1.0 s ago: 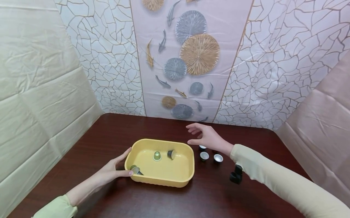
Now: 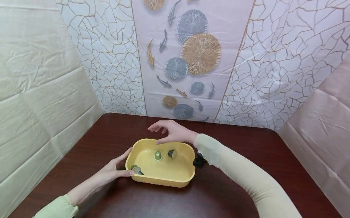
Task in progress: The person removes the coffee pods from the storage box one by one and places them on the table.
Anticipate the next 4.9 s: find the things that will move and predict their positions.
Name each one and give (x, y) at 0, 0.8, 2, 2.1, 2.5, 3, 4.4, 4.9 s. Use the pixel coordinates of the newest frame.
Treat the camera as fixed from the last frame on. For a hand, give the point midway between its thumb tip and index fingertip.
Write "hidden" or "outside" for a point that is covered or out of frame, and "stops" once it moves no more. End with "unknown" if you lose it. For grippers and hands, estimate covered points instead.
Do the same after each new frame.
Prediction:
olive green coffee pod with foil lid: (136, 169) (136, 169) (139, 167) (139, 167) (141, 163) (148, 150) (176, 141) (183, 143)
right hand: (156, 136) (142, 156) (142, 169) (142, 168) (142, 164) (148, 151) (176, 141) (183, 143)

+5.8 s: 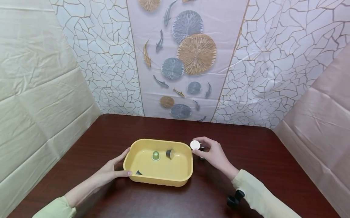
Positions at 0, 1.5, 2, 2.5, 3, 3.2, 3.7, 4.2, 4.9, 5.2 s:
olive green coffee pod with foil lid: (195, 146) (203, 166) stops
right hand: (196, 145) (204, 165) (205, 166) (205, 166) (205, 167) (205, 167) (205, 167) (207, 166) (209, 161) (208, 157)

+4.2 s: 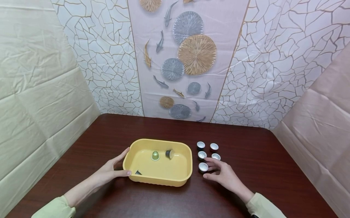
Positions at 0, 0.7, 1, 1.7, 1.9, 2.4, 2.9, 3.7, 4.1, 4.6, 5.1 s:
right hand: (207, 166) (209, 161) (207, 157) (193, 152) (190, 151) (183, 151) (172, 153) (154, 157) (146, 164) (142, 172) (143, 172)

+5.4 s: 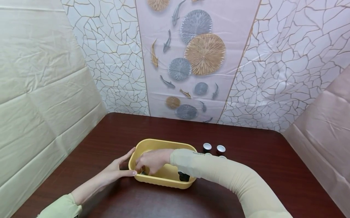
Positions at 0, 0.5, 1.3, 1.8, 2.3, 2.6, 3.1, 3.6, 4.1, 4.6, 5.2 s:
dark green coffee pod with foil lid: (144, 173) (145, 171) (148, 162) (156, 156) (164, 149) (169, 146) (177, 147) (190, 149) (203, 154) (213, 161) (222, 165)
right hand: (148, 173) (149, 172) (152, 164) (158, 158) (165, 152) (169, 148) (178, 147) (190, 149) (203, 154) (214, 160) (224, 164)

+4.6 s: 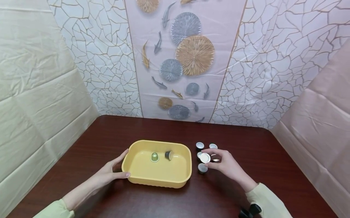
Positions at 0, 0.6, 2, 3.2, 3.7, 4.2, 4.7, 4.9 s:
dark green coffee pod with foil lid: (205, 159) (214, 163) (217, 169) stops
right hand: (206, 158) (216, 162) (218, 168) (218, 170) (218, 170) (221, 170) (222, 166) (222, 162)

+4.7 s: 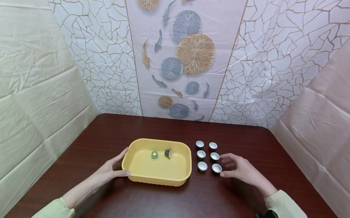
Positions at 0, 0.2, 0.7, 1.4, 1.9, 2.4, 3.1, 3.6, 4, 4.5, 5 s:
right hand: (222, 164) (222, 161) (216, 152) (198, 140) (186, 138) (176, 141) (169, 149) (169, 155) stops

